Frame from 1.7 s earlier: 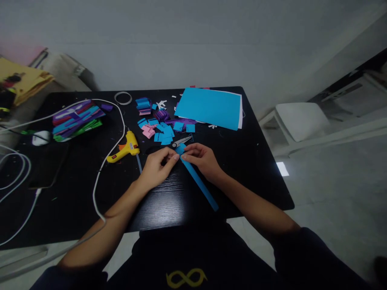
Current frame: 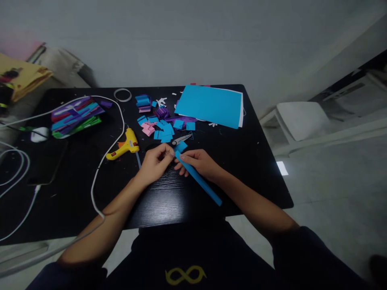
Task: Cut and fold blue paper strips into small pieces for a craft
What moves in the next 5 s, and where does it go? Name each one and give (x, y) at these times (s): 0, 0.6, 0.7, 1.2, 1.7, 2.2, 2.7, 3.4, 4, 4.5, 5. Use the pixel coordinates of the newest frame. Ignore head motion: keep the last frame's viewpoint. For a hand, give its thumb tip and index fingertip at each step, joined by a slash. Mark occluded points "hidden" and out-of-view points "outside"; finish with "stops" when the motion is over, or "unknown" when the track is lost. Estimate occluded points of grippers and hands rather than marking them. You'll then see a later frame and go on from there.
long blue paper strip: (197, 176) (190, 165) (181, 160) (187, 167) (186, 171) (184, 168) stops
left hand: (175, 152)/(173, 157) (170, 146)/(168, 152) (173, 150)/(171, 153) (176, 165)/(175, 167) (173, 170)/(175, 171) (181, 171)/(181, 171) stops
right hand: (178, 156)/(175, 162) (178, 161)/(178, 167) (180, 162)/(181, 168) (190, 165)/(186, 163) (195, 172)/(189, 172) (192, 169)/(188, 169) (191, 171)/(186, 171) (192, 172)/(185, 171) (194, 168)/(186, 169) (201, 167)/(193, 167) (203, 168)/(196, 168)

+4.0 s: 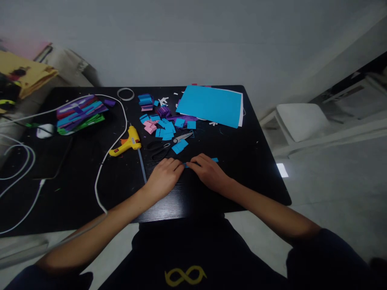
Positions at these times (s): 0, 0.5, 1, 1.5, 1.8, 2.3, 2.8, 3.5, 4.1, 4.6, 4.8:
left hand: (180, 169)/(182, 170) (181, 169)/(181, 171) (180, 168)/(181, 170) (182, 168)/(186, 167) (183, 169)/(189, 163) stops
right hand: (195, 166)/(186, 166) (201, 164)/(193, 164) (203, 165)/(196, 166) (201, 166)/(195, 166) (200, 166)/(193, 164) (197, 166)/(191, 167) (199, 166)/(191, 166) (208, 165)/(201, 162) (209, 164)/(203, 162) (217, 163)/(211, 160) (216, 163)/(213, 160)

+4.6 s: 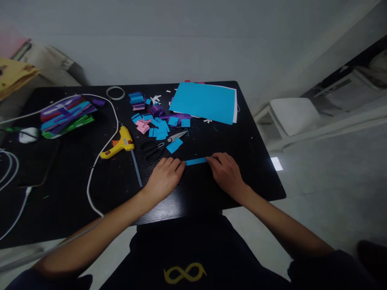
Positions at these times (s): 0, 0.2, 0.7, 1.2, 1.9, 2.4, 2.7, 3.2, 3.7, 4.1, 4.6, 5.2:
long blue paper strip: (187, 163) (187, 162) (187, 162) (185, 162) (184, 163) (181, 164) (178, 164) (176, 165) (173, 166) (173, 166) (173, 166) (181, 165)
left hand: (179, 168)/(184, 162) (179, 168)/(184, 162) (179, 168)/(184, 162) (179, 168)/(183, 164) (177, 168)/(181, 163) (172, 169)/(177, 164) (171, 167)/(174, 166) (171, 169)/(174, 167) (162, 170)/(166, 168) (157, 172)/(160, 169) (157, 174)/(155, 167) (180, 181)/(175, 165)
right hand: (212, 161)/(207, 158) (212, 161)/(209, 158) (210, 161)/(210, 153) (191, 165)/(184, 164) (192, 166)/(187, 163) (192, 166)/(184, 162) (183, 167)/(179, 167) (182, 168)/(179, 169) (182, 168)/(177, 167) (183, 168)/(174, 163) (176, 175)/(174, 164) (183, 173)/(182, 162)

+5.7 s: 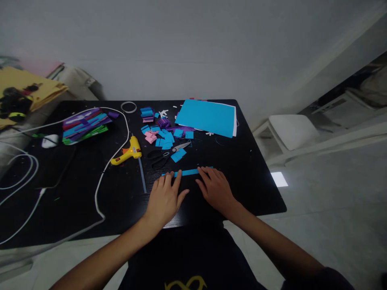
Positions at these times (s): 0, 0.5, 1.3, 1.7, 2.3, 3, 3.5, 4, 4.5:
long blue paper strip: (188, 172) (187, 172) (190, 172) (189, 172) (189, 172) (187, 174) (179, 158) (180, 162) (183, 163)
left hand: (186, 189)/(181, 171) (177, 192)/(168, 174) (199, 193)/(196, 174) (184, 194)/(181, 176) (167, 193)/(166, 177) (160, 158)/(161, 152) (165, 145)/(174, 149) (181, 159)/(177, 163) (181, 161)/(180, 154)
right hand: (198, 179)/(197, 168) (198, 179)/(197, 168) (198, 180)/(197, 169) (198, 179)/(197, 168) (198, 178)/(197, 168) (188, 174)/(187, 174) (181, 157)/(186, 158) (180, 162)/(182, 157) (181, 159)/(185, 158)

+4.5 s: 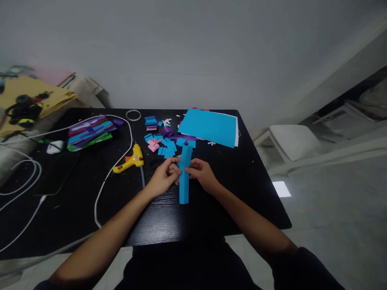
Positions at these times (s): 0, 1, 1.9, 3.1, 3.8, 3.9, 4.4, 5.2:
long blue paper strip: (185, 172) (188, 162) (190, 171) (186, 177) (175, 166) (169, 161) (174, 177) (183, 179)
left hand: (183, 171)/(182, 164) (184, 176)/(188, 174) (187, 182)/(191, 178) (185, 174)/(184, 164) (176, 164)/(172, 164) (173, 163)/(170, 162) (180, 175)/(181, 172) (189, 190)/(192, 175)
right hand: (183, 169)/(187, 168) (185, 169)/(185, 163) (194, 156)/(197, 153) (193, 158)/(196, 154) (190, 161)/(187, 159) (190, 164)/(186, 160) (195, 154)/(194, 157) (192, 161)/(193, 153)

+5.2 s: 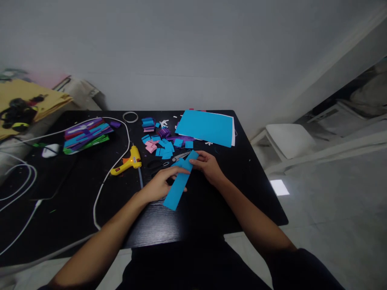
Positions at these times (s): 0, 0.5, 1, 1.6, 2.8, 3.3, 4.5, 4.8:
long blue paper strip: (181, 179) (184, 166) (183, 165) (181, 166) (182, 164) stops
left hand: (187, 190)/(190, 175) (184, 176)/(182, 180) (181, 170)/(179, 178) (181, 170)/(178, 180) (183, 175)/(175, 180) (182, 173)/(175, 178) (183, 175)/(177, 177) (182, 174)/(178, 176)
right hand: (190, 161)/(191, 154) (187, 163)/(190, 158) (186, 166)/(187, 160) (186, 163)/(185, 163) (188, 158)/(188, 161) stops

